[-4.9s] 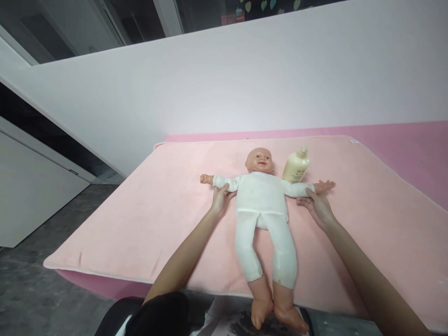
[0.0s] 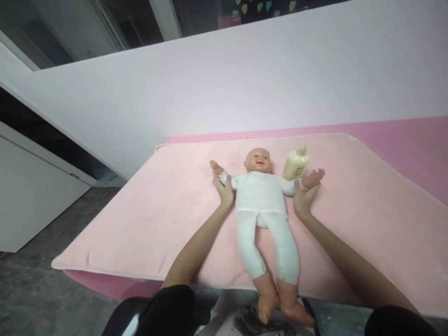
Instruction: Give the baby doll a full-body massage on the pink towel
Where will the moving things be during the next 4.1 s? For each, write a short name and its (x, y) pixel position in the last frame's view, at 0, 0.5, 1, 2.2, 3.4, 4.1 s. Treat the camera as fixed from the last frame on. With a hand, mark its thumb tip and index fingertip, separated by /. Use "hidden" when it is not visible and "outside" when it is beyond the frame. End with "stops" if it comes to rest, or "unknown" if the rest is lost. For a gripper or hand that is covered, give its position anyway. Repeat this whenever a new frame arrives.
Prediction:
left hand: (228, 177)/(214, 169) (239, 188)/(250, 179) (223, 175)/(216, 172) (228, 176)/(224, 172) unknown
right hand: (297, 181)/(315, 173) (284, 193)/(275, 182) (310, 181)/(333, 179) (301, 180)/(320, 174) (296, 181)/(313, 171) (284, 193)/(275, 180)

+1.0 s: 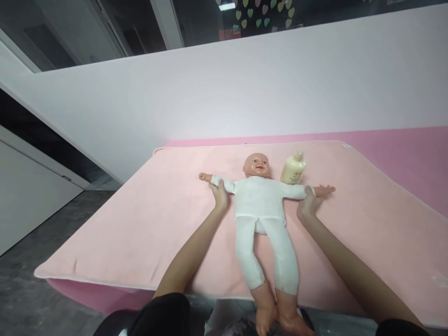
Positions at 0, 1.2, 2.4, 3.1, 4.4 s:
right hand: (308, 186)/(331, 185) (300, 186)/(318, 180) (294, 186)/(311, 177) (283, 198)/(274, 185) (283, 195)/(277, 180)

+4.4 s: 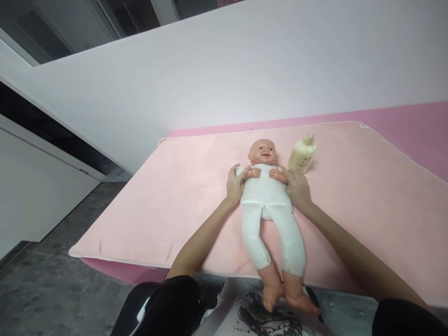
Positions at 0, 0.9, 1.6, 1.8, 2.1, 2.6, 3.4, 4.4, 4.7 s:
right hand: (290, 182)/(283, 167) (304, 172)/(323, 162) (300, 173)/(311, 164) unknown

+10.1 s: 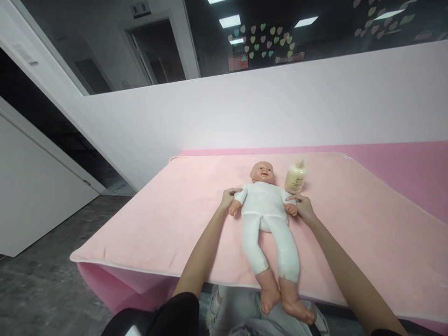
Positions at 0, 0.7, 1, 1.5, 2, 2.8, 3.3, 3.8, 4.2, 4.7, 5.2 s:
left hand: (243, 196)/(240, 192) (247, 184)/(242, 193) (246, 182)/(241, 192) (245, 186)/(245, 186) (241, 192)/(241, 190) (244, 186)/(246, 190) (246, 183)/(241, 192) (244, 189)/(244, 190) (242, 191)/(244, 189) (242, 190)/(244, 189) (246, 184)/(243, 192)
right hand: (294, 202)/(286, 200) (282, 189)/(281, 194) (280, 187)/(283, 196) (282, 191)/(281, 188) (285, 196)/(282, 192) (284, 194)/(282, 191) (280, 187)/(284, 195) (284, 193)/(283, 194) (287, 199)/(284, 195) (287, 197)/(284, 194) (282, 189)/(283, 195)

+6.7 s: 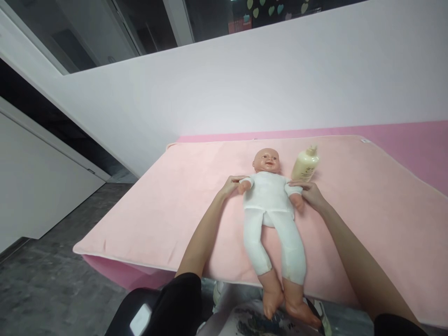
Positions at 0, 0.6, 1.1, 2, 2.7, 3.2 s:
left hand: (244, 185)/(248, 181) (250, 174)/(242, 184) (250, 181)/(249, 181) (248, 177)/(247, 182) (250, 175)/(245, 184) unknown
right hand: (294, 191)/(290, 187) (285, 180)/(290, 189) (288, 185)/(287, 186) (291, 186)/(288, 182) (286, 181)/(289, 187) (290, 191)/(288, 187)

